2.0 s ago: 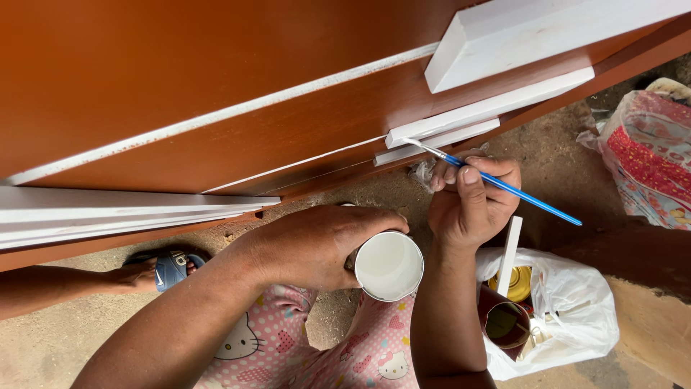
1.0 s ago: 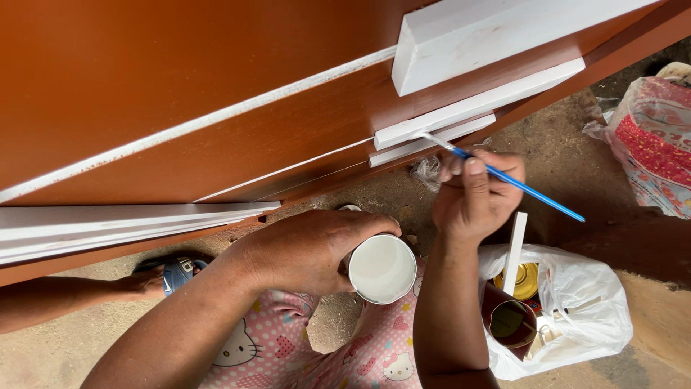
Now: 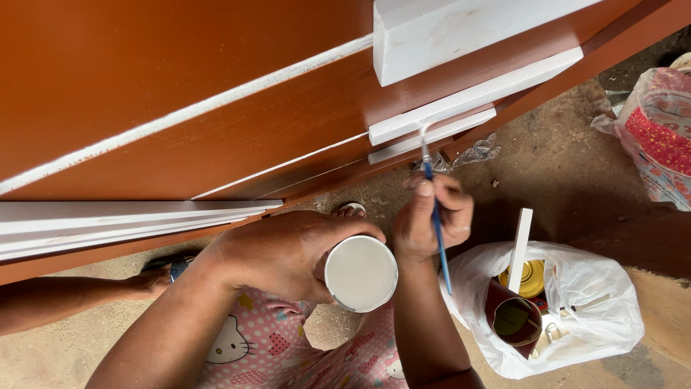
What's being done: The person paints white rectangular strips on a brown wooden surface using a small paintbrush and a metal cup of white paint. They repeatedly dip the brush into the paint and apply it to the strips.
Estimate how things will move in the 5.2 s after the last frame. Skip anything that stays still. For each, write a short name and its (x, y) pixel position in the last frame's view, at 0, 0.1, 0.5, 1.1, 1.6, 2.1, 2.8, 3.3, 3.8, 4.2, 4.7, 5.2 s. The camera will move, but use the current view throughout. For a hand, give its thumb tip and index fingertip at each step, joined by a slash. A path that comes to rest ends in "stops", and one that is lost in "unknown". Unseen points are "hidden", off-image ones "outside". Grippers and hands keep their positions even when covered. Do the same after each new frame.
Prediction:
metal cup of white paint: (360, 273) (352, 275) (339, 275) (344, 278) (344, 282) (345, 278) (344, 271) (343, 269) (329, 272) stops
small blue paintbrush: (435, 210) (423, 213) (419, 214) (462, 203) (470, 198) (519, 194) (513, 196) (483, 199) (450, 206) (434, 204) (456, 209) (466, 204)
left hand: (341, 307)/(380, 245) (333, 307)/(373, 247) (322, 307)/(363, 242) (326, 310)/(366, 248) (326, 312)/(367, 251) (322, 310)/(372, 244) (322, 305)/(375, 240) (328, 304)/(373, 238) (311, 305)/(358, 236) (303, 305)/(350, 235) (308, 306)/(351, 236) (309, 303)/(352, 236)
right hand: (427, 188)/(433, 193) (412, 187)/(419, 190) (403, 197)/(409, 197) (451, 182)/(457, 183) (452, 176)/(458, 173) (506, 164)/(511, 171) (505, 157)/(509, 164) (470, 164)/(474, 171) (434, 176)/(440, 178) (417, 182)/(420, 180) (437, 187)/(440, 189) (446, 184)/(448, 184)

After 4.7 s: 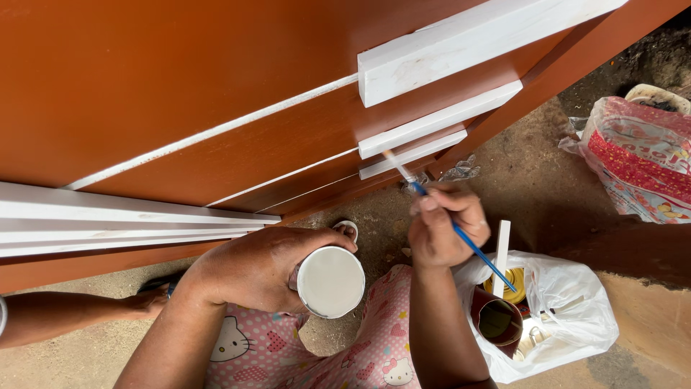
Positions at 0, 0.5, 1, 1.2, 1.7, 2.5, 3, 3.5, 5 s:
metal cup of white paint: (329, 282) (329, 281) (332, 276) (331, 275) (332, 275) (393, 260) (415, 271) (418, 209) (379, 151)
small blue paintbrush: (449, 221) (459, 217) (518, 195) (525, 196) (493, 195) outside (569, 350) (587, 239) (527, 140)
left hand: (312, 316)/(352, 248) (313, 314)/(353, 249) (317, 309)/(358, 249) (319, 310)/(358, 248) (321, 311)/(359, 252) (380, 288)/(395, 213) (391, 282)/(411, 225) (421, 250)/(397, 158) (407, 202)/(348, 110)
right hand: (431, 201)/(434, 203) (439, 199)/(441, 198) (505, 166)/(509, 173) (520, 169)/(522, 178) (486, 169)/(485, 175) (438, 335)/(460, 324) (458, 298)/(474, 304) (554, 221)/(547, 229) (478, 143)/(499, 134)

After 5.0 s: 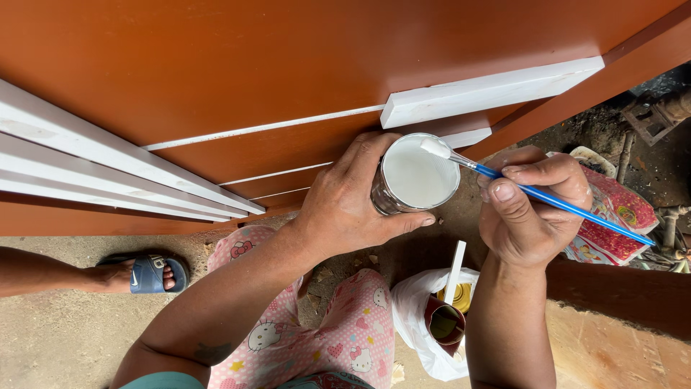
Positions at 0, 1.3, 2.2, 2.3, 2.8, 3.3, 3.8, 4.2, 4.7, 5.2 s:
metal cup of white paint: (417, 175) (407, 234) (395, 242) (388, 244) (353, 249) (356, 251) (357, 255) (359, 256) (369, 248) (372, 253)
small blue paintbrush: (537, 193) (514, 175) (540, 223) (502, 220) (471, 231) (442, 223) (518, 208) (504, 226) (512, 207) (605, 211)
left hand: (429, 222)/(399, 136) (401, 266)/(396, 186) (398, 273)/(388, 195) (395, 273)/(382, 198) (371, 273)/(343, 197) (375, 275)/(349, 202) (370, 287)/(348, 204) (372, 287)/(353, 205) (378, 273)/(364, 201) (387, 275)/(373, 200)
right hand: (499, 188)/(515, 184) (492, 158)/(500, 168) (532, 190)/(535, 203) (501, 184)/(503, 200) (465, 195)/(468, 208) (431, 187)/(439, 201) (499, 171)/(506, 185) (492, 177)/(497, 196) (493, 171)/(497, 185) (602, 165)/(598, 186)

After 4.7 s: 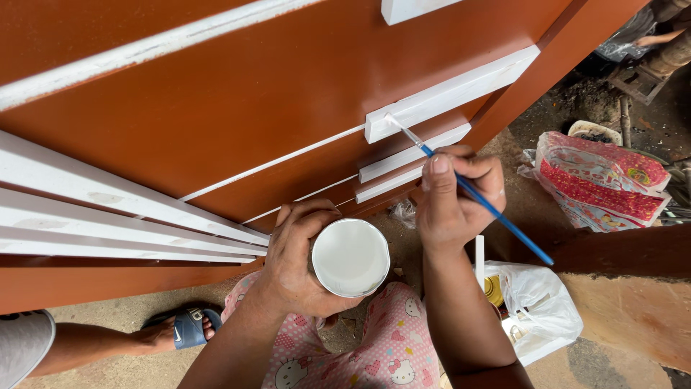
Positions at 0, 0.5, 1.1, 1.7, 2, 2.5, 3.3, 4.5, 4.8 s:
metal cup of white paint: (350, 257) (352, 261) (370, 253) (378, 255) (377, 256) (378, 254) (371, 249) (359, 248) (357, 250)
small blue paintbrush: (470, 189) (562, 171) (560, 172) (542, 167) (565, 176) (515, 194) (491, 184) (487, 183) (522, 172)
left hand: (368, 280)/(331, 216) (376, 280)/(337, 213) (389, 280)/(362, 207) (395, 285)/(370, 208) (394, 285)/(371, 208) (397, 279)/(374, 207) (391, 276)/(365, 205) (385, 275)/(347, 208) (382, 276)/(348, 208)
right hand: (442, 161)/(452, 172) (543, 130)/(549, 150) (545, 131)/(548, 150) (529, 131)/(532, 149) (555, 137)/(556, 157) (505, 165)/(506, 179) (480, 149)/(481, 166) (461, 149)/(467, 163) (500, 137)/(505, 152)

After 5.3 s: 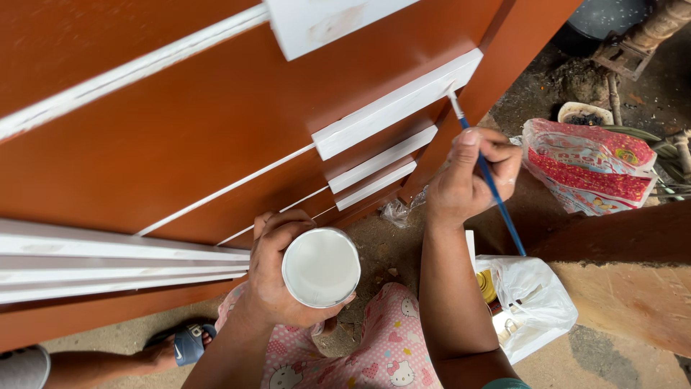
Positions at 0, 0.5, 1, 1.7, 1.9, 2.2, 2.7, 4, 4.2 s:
metal cup of white paint: (321, 267) (308, 271) (308, 273) (310, 270) (313, 269) (311, 274) (314, 277) hidden hidden
small blue paintbrush: (487, 174) (400, 219) (462, 187) (550, 154) (522, 161) (480, 179) (446, 211) hidden hidden
left hand: (351, 290)/(303, 229) (342, 289)/(287, 231) (341, 291)/(288, 231) (339, 288)/(286, 227) (339, 289)/(291, 229) (337, 298)/(288, 235) (339, 301)/(288, 233) outside outside
right hand: (471, 138)/(478, 156) (372, 185)/(381, 197) (425, 150)/(435, 162) (514, 106)/(527, 130) (475, 116)/(489, 136) (430, 132)/(444, 151) (402, 172)/(413, 185) unknown

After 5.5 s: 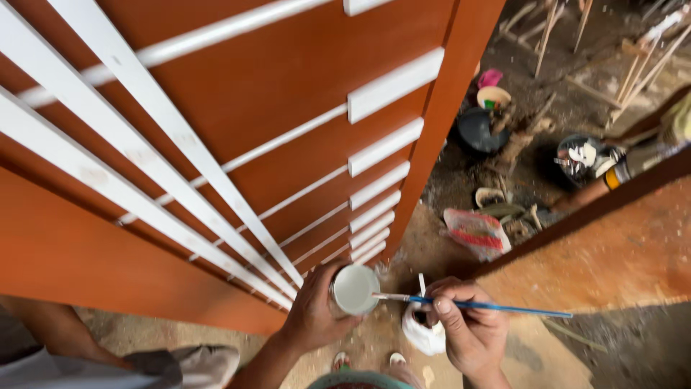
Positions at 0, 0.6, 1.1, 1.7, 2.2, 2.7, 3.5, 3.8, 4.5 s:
metal cup of white paint: (354, 291) (353, 272) (340, 242) (351, 237) (390, 242) (439, 180) (609, 5) outside (509, 130)
small blue paintbrush: (472, 305) (444, 263) (400, 240) (421, 218) (481, 261) (575, 235) outside outside outside
left hand: (360, 315)/(344, 261) (362, 290)/(341, 239) (345, 260)/(323, 218) (349, 257)/(330, 213) (405, 274)/(381, 210) (449, 226)/(430, 134) (651, 54)/outside outside (546, 171)/(486, 98)
right hand: (440, 305)/(439, 298) (407, 270)/(413, 260) (362, 247)/(364, 236) (385, 234)/(386, 232) (459, 254)/(458, 250) (521, 218)/(534, 210) outside outside outside

